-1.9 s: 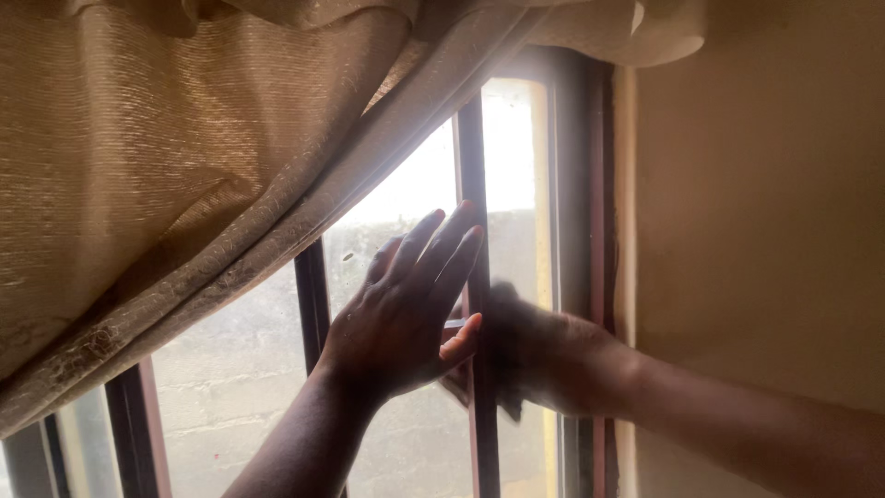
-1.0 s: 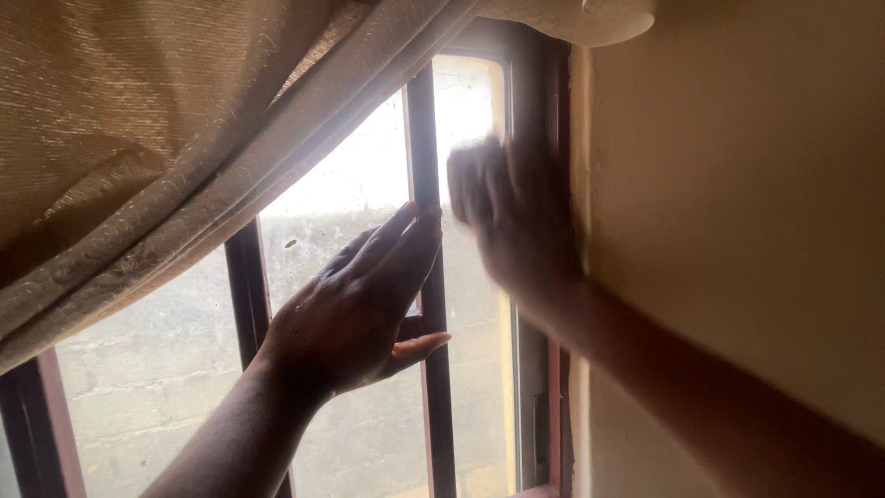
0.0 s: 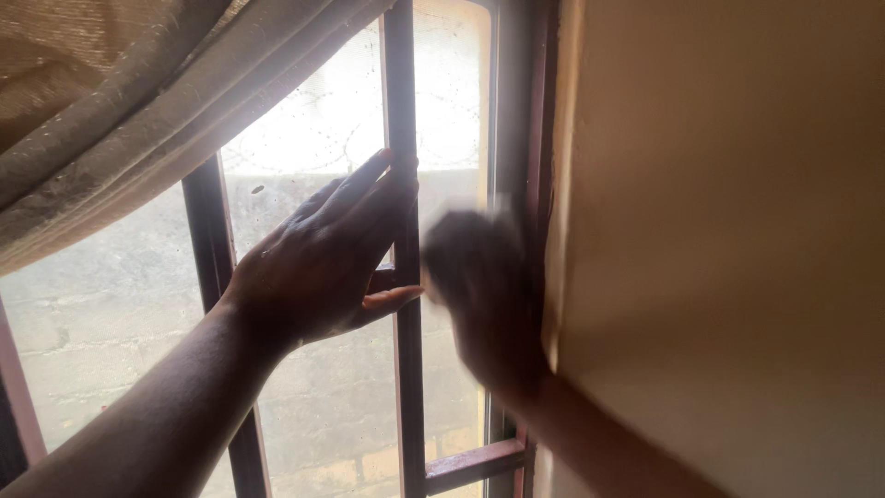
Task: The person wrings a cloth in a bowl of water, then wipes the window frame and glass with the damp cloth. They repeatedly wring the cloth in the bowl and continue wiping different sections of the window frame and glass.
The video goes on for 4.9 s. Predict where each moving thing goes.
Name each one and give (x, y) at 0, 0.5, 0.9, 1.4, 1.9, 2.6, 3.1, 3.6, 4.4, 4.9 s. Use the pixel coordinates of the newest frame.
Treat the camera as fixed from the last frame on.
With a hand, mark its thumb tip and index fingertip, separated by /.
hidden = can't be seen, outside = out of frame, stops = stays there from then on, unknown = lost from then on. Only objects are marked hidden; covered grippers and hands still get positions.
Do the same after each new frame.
grey-brown cleaning cloth: (467, 238) (465, 53) (459, 314) (484, 153) (464, 124) (457, 172) (470, 96) (461, 185) (467, 124) (461, 224)
right hand: (447, 319)/(422, 283) (434, 131)/(428, 79) (456, 368)/(435, 318) (444, 233)/(437, 184) (432, 187)/(425, 153) (423, 226)/(418, 193) (430, 174)/(432, 114) (431, 255)/(434, 203) (466, 171)/(448, 125) (440, 256)/(437, 254)

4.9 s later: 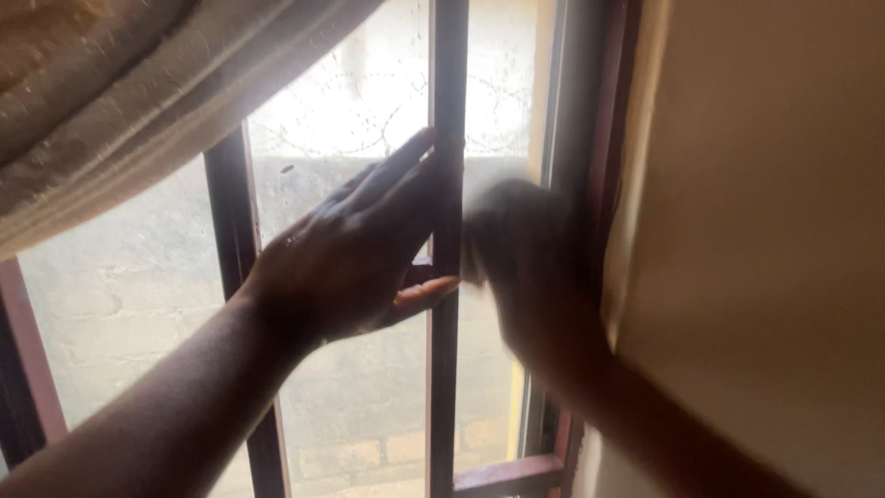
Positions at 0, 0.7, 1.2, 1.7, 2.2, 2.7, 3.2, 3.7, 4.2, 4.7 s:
grey-brown cleaning cloth: (509, 214) (509, 233) (505, 320) (493, 185) (494, 129) (473, 184) (416, 222) (413, 171) (399, 156) (397, 135)
left hand: (465, 288)/(457, 152) (464, 286)/(454, 139) (464, 289)/(445, 146) (447, 271)/(448, 145) (430, 246)/(428, 139) (427, 224)/(412, 217) (355, 180)/(344, 182) (433, 190)/(435, 197) (403, 182)/(405, 126) (372, 114)/(404, 110)
right hand: (483, 250)/(479, 247) (499, 263)/(492, 254) (501, 363)/(480, 314) (463, 226)/(430, 207) (487, 174)/(494, 124) (452, 256)/(415, 216) (481, 289)/(432, 235) (484, 331)/(440, 272) (507, 269)/(490, 224) (511, 259)/(506, 219)

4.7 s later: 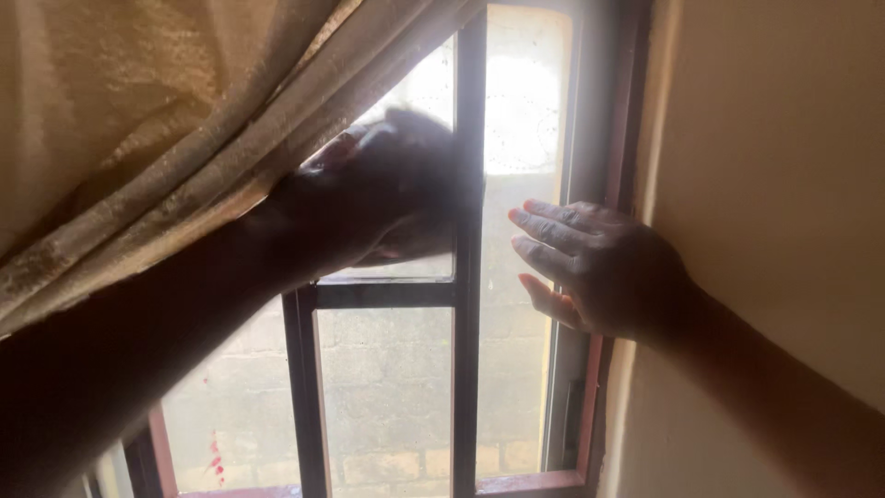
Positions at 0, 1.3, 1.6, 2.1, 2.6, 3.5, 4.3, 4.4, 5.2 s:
grey-brown cleaning cloth: (422, 173) (433, 261) (484, 160) (449, 332) (480, 270) (406, 367) (378, 334) (384, 399) (390, 338)
left hand: (402, 156)/(427, 153) (433, 237)/(451, 250) (494, 186)/(505, 193) (457, 368)/(454, 334) (476, 305)/(488, 267) (429, 430)/(418, 380) (364, 407)/(361, 362) (392, 452)/(383, 398) (374, 420)/(390, 335)
right hand: (526, 279)/(520, 243) (531, 275)/(527, 236) (535, 266)/(535, 232) (536, 269)/(536, 235) (536, 269)/(536, 234) (400, 462)/(389, 409) (364, 387)/(366, 320) (364, 406)/(364, 339) (382, 405)/(381, 354)

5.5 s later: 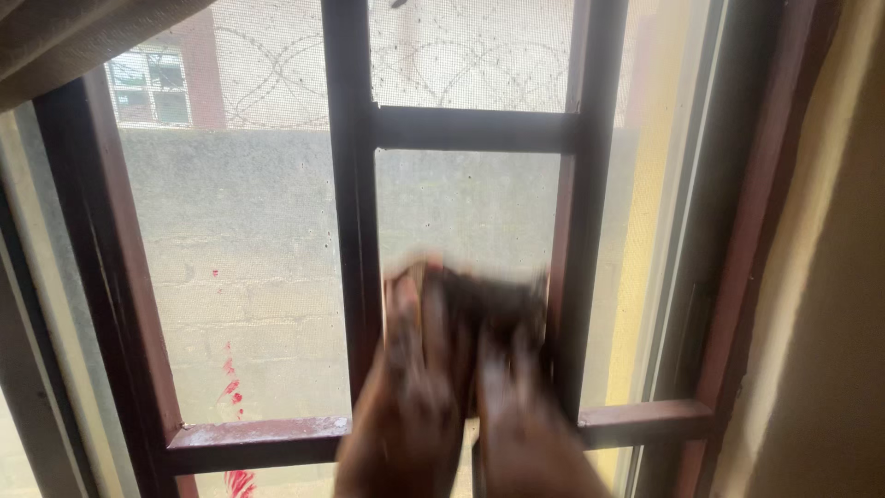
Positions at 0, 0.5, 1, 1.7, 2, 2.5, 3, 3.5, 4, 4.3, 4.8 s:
grey-brown cleaning cloth: (473, 304) (461, 193) (444, 196) (684, 143) (641, 212) (657, 108) (647, 151) (641, 260) (659, 298) (661, 128) (664, 214)
left hand: (454, 375)/(460, 297) (413, 284)/(416, 211) (421, 302)/(427, 203) (514, 272)/(527, 176) (618, 324)/(619, 254) (589, 209)/(655, 103) (657, 253)/(682, 132) (573, 308)/(642, 215) (604, 311)/(641, 248) (636, 200)/(651, 90) (630, 258)/(681, 163)
right hand: (454, 312)/(460, 242) (461, 290)/(476, 220) (449, 279)/(476, 187) (636, 196)/(645, 157) (602, 306)/(617, 224) (653, 236)/(680, 120) (644, 245)/(670, 158) (646, 322)/(645, 232) (642, 354)/(648, 265) (659, 213)/(685, 121) (709, 245)/(741, 181)

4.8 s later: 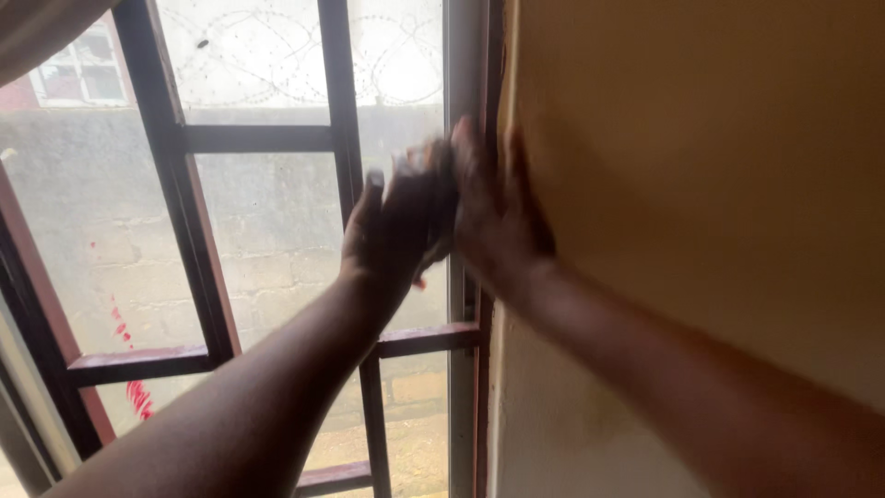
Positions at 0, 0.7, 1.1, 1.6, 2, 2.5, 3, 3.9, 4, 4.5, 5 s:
grey-brown cleaning cloth: (434, 187) (466, 213) (470, 264) (470, 275) (462, 231) (467, 230) (466, 234) (444, 120) (449, 127) (450, 208) (460, 293)
left hand: (433, 220)/(436, 151) (452, 262)/(456, 204) (449, 275)/(464, 251) (461, 318)/(451, 299) (459, 271)/(459, 235) (453, 265)/(462, 249) (458, 259)/(462, 229) (456, 148)/(447, 128) (461, 156)/(454, 132) (444, 207)/(431, 197) (453, 267)/(443, 269)
right hand: (458, 208)/(473, 162) (490, 241)/(489, 218) (474, 205)/(480, 187) (487, 190)/(473, 175) (487, 191)/(479, 175) (488, 192)/(463, 154) (487, 191)/(463, 143) (483, 175)/(460, 120) (484, 181)/(461, 124) (485, 197)/(454, 156) (494, 277)/(463, 241)

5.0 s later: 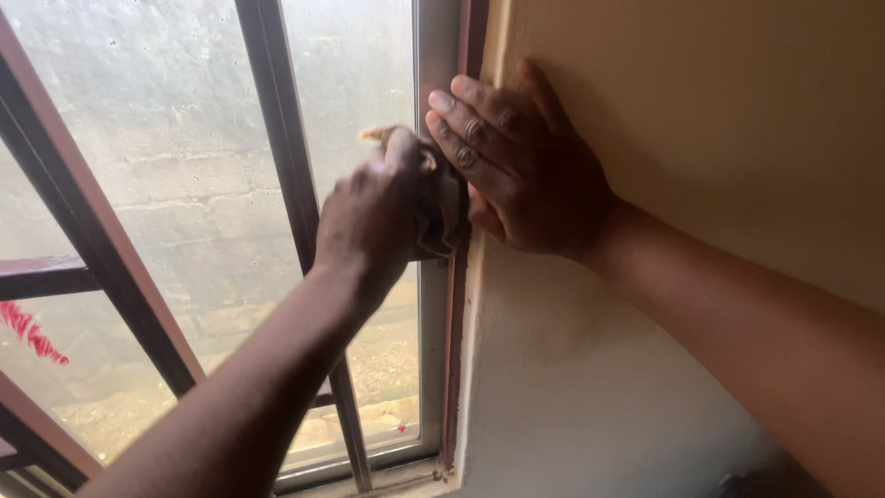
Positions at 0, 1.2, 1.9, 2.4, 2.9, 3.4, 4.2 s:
grey-brown cleaning cloth: (431, 194) (420, 142) (417, 100) outside outside outside outside
left hand: (422, 159)/(409, 161) (412, 111)/(405, 104) (383, 141)/(388, 112) (173, 68)/outside (153, 99)/outside (73, 76)/outside outside
right hand: (477, 170)/(437, 117) (479, 170)/(440, 117) (380, 177)/(392, 97) outside outside outside outside

